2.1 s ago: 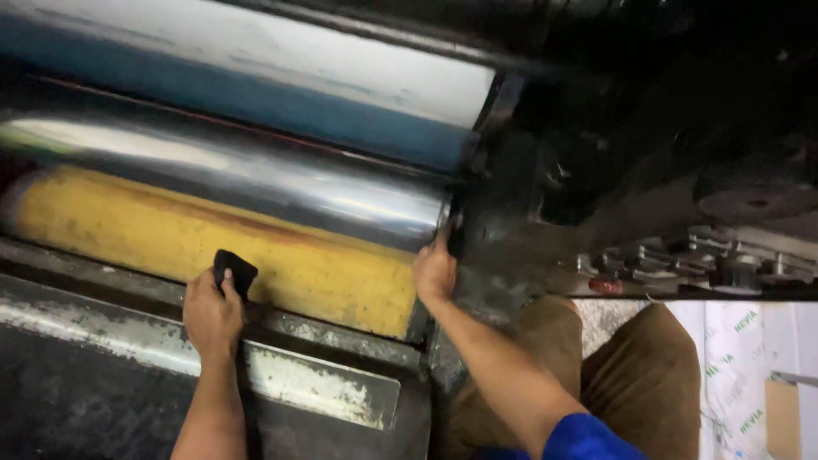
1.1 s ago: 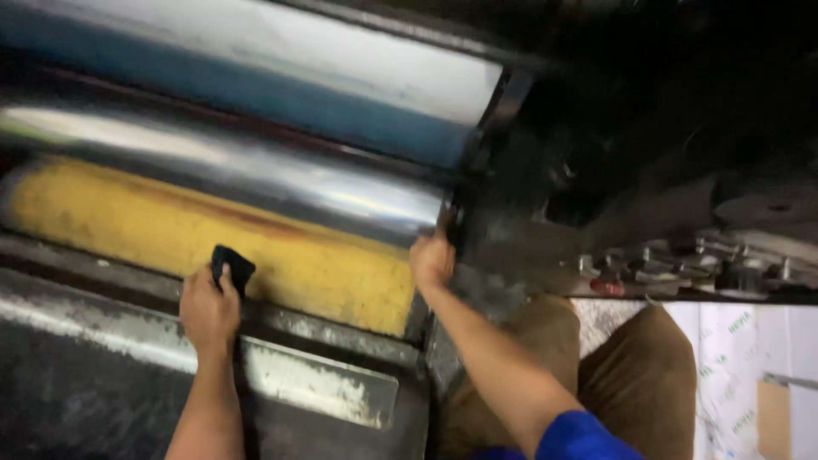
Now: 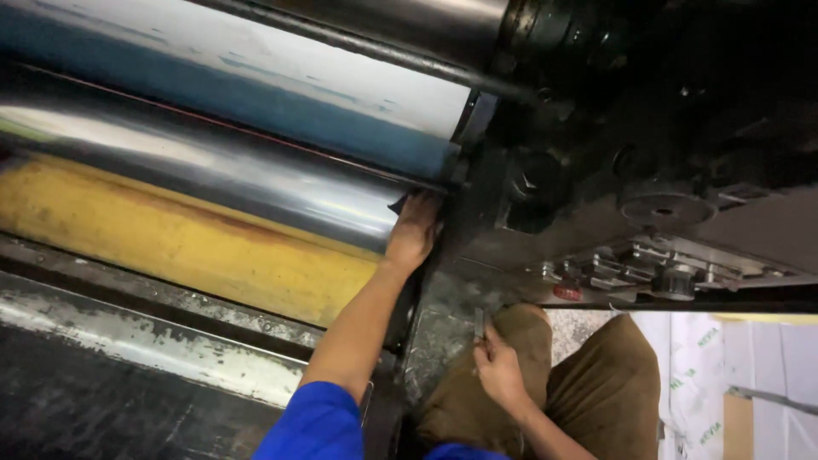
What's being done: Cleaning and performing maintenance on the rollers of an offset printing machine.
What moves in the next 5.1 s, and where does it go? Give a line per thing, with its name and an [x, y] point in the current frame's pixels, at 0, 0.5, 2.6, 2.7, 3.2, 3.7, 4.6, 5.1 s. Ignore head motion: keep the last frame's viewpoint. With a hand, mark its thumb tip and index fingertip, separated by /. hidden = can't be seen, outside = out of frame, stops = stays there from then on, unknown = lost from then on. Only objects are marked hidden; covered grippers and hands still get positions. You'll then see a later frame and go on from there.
black cleaning cloth: [406, 204] [338, 202] [286, 223] [254, 241] [169, 290] [152, 299] [166, 290] [167, 288]
small metal cutter blade: [479, 325] [484, 343] [498, 335] [489, 348] [299, 256] [244, 228] [191, 212] [200, 197]
left hand: [429, 227]/[433, 207] [352, 218]/[344, 195] [291, 245]/[288, 223] [251, 249]/[245, 239] [158, 294]/[157, 286] [136, 307]/[140, 294] [153, 300]/[159, 283] [154, 295]/[157, 279]
right hand: [479, 351]/[485, 319] [483, 361]/[485, 337] [514, 371]/[512, 346] [498, 365]/[496, 336] [308, 271]/[298, 247] [263, 245]/[239, 220] [225, 215]/[188, 206] [229, 217]/[191, 204]

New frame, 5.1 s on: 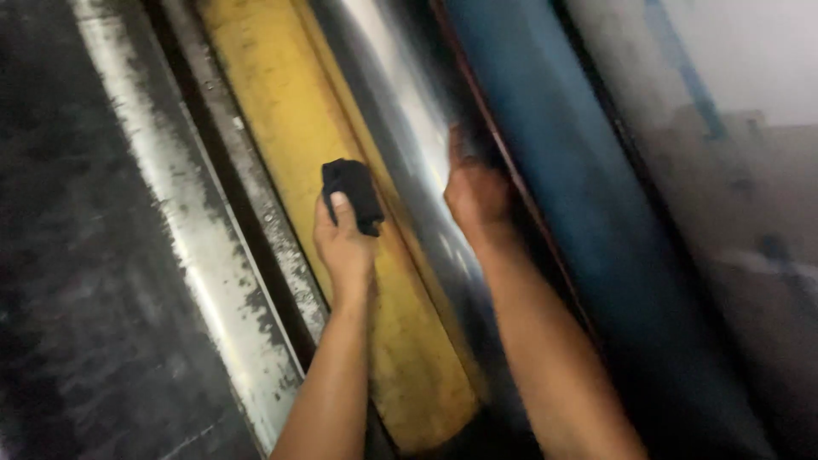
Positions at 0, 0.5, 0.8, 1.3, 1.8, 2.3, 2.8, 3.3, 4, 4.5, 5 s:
black cleaning cloth: [353, 194] [348, 190] [355, 192] [346, 192] [351, 188] [353, 183] [352, 185] [360, 184] [356, 167] [434, 168] [583, 371]
small metal cutter blade: [454, 138] [440, 152] [415, 185] [416, 195] [432, 204] [432, 224] [428, 237] [423, 191] [450, 231] outside outside
left hand: [340, 189]/[350, 173] [334, 190]/[346, 174] [341, 185]/[349, 169] [334, 188]/[340, 171] [335, 189]/[339, 172] [336, 186]/[344, 176] [339, 182]/[348, 170] [346, 182]/[353, 168] [345, 176]/[350, 162] [441, 179]/[433, 152] [553, 383]/[585, 368]
right hand: [455, 181]/[437, 135] [456, 198]/[431, 157] [456, 198]/[432, 161] [448, 215]/[454, 212] [461, 223]/[436, 188] [460, 243]/[435, 205] [459, 258]/[434, 229] [460, 211]/[437, 177] [455, 267]/[455, 231] unknown

